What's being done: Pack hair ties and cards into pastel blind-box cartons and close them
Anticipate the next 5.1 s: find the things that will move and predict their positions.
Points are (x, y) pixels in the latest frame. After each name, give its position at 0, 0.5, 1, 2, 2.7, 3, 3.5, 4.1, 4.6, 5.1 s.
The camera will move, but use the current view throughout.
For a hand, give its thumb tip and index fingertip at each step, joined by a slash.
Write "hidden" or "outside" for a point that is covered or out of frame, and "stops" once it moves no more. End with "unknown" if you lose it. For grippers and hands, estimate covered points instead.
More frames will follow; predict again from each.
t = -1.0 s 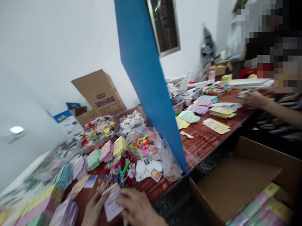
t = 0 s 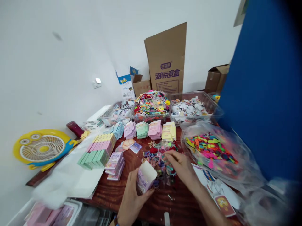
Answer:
purple blind-box carton: (146, 178) (130, 179) (127, 182) (138, 183) (151, 188) (154, 192) (157, 192) (153, 186) (152, 186) (148, 183)
blue-purple picture card: (135, 148) (135, 148) (135, 148) (148, 178) hidden hidden hidden hidden hidden hidden
white die-cut card: hidden hidden hidden hidden hidden (197, 176) (196, 176) (159, 181) hidden hidden
left hand: (150, 187)/(141, 169) (133, 186)/(126, 172) (128, 190)/(121, 176) (141, 195)/(136, 171) (152, 201)/(146, 179) (156, 206)/(150, 182) (158, 207)/(153, 181) (156, 199)/(150, 176) (155, 198)/(149, 177) (154, 194)/(143, 174)
right hand: (167, 154)/(163, 156) (158, 149)/(161, 153) (133, 151)/(138, 146) (148, 165)/(149, 170) (200, 176)/(200, 173) (198, 178)/(201, 173) (196, 172)/(204, 178) (162, 178)/(164, 175) (155, 177)/(151, 178) (153, 202)/(154, 189)

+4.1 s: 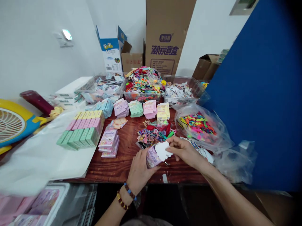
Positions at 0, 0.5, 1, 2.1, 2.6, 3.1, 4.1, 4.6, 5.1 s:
purple blind-box carton: (154, 156) (153, 157) (151, 155) (160, 154) (155, 155) (149, 164) (151, 160) (154, 162) (160, 172)
green hair accessory: (170, 134) (170, 134) (170, 134) (170, 134) (170, 134) (170, 134) (174, 134) (169, 154) (167, 172)
left hand: (157, 166)/(150, 149) (156, 165)/(150, 150) (157, 162)/(146, 148) (164, 163)/(155, 146) (161, 164)/(152, 147) (151, 172)/(145, 154) (153, 169)/(146, 152) (154, 172)/(149, 154) (155, 180)/(155, 159)
right hand: (167, 148)/(167, 146) (158, 148)/(154, 150) (160, 167)/(162, 157) unknown

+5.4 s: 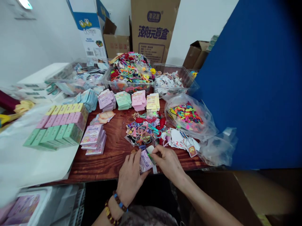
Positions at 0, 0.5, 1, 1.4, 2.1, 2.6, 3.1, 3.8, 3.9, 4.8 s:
purple blind-box carton: (147, 160) (143, 154) (141, 155) (139, 154) (144, 154) (144, 157) (148, 157) (143, 154) (143, 162) (138, 174)
red-pink hair tie: hidden hidden hidden hidden hidden (167, 140) (154, 153) hidden hidden hidden
left hand: (146, 168)/(140, 150) (144, 162)/(137, 147) (143, 162)/(136, 147) (141, 162)/(134, 147) (146, 163)/(138, 148) (145, 166)/(138, 149) (149, 168)/(142, 149) (145, 163)/(136, 148) (141, 164)/(136, 149) (134, 168)/(131, 160)
right hand: (152, 154)/(154, 158) (159, 137)/(155, 137) (168, 123)/(165, 124) (171, 121)/(169, 121) (173, 129)/(170, 128) (171, 145)/(167, 144) (158, 152)/(155, 154) (148, 160)/(148, 152) (148, 158)/(147, 153) (144, 157)/(139, 156)

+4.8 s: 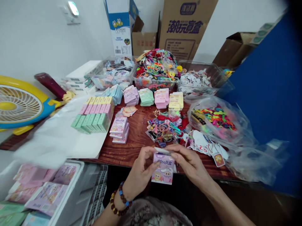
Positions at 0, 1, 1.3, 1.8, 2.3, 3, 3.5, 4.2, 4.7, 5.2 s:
purple blind-box carton: (163, 168) (156, 169) (157, 176) (156, 171) (145, 169) (119, 127) stops
purple blind-box carton: (131, 94) (131, 94) (131, 94) (131, 94) (131, 94) (131, 94) (129, 95) (139, 137) (151, 162) (156, 164)
left hand: (159, 162)/(156, 154) (152, 162)/(153, 150) (155, 168)/(157, 155) (152, 163)/(154, 153) (142, 158)/(143, 152) (118, 134)/(115, 125) (113, 133)/(109, 125) (130, 126)/(151, 129) (154, 149)/(157, 149) (152, 160)/(151, 146)
right hand: (170, 153)/(164, 151) (161, 160)/(150, 155) (159, 161)/(154, 165) (161, 162)/(153, 156) (150, 154)/(147, 155) (128, 103)/(128, 102) (133, 100)/(134, 101) (148, 149)/(138, 146) (153, 150)/(157, 148) (157, 153)/(158, 152)

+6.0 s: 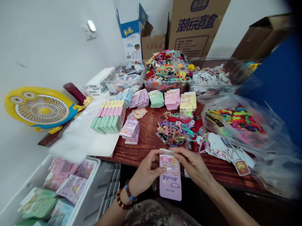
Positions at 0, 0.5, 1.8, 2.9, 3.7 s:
purple blind-box carton: (170, 176) (167, 176) (133, 153) (149, 145) (167, 149)
peach-orange card: (140, 113) (140, 113) (140, 113) (152, 118) (168, 146)
left hand: (168, 169)/(165, 155) (165, 171)/(159, 157) (146, 151)/(129, 135) (154, 156)/(144, 144) (168, 158)/(160, 142)
right hand: (174, 154)/(169, 151) (169, 157)/(162, 155) (138, 132)/(139, 136) (154, 113)/(156, 113) (210, 134)/(206, 135)

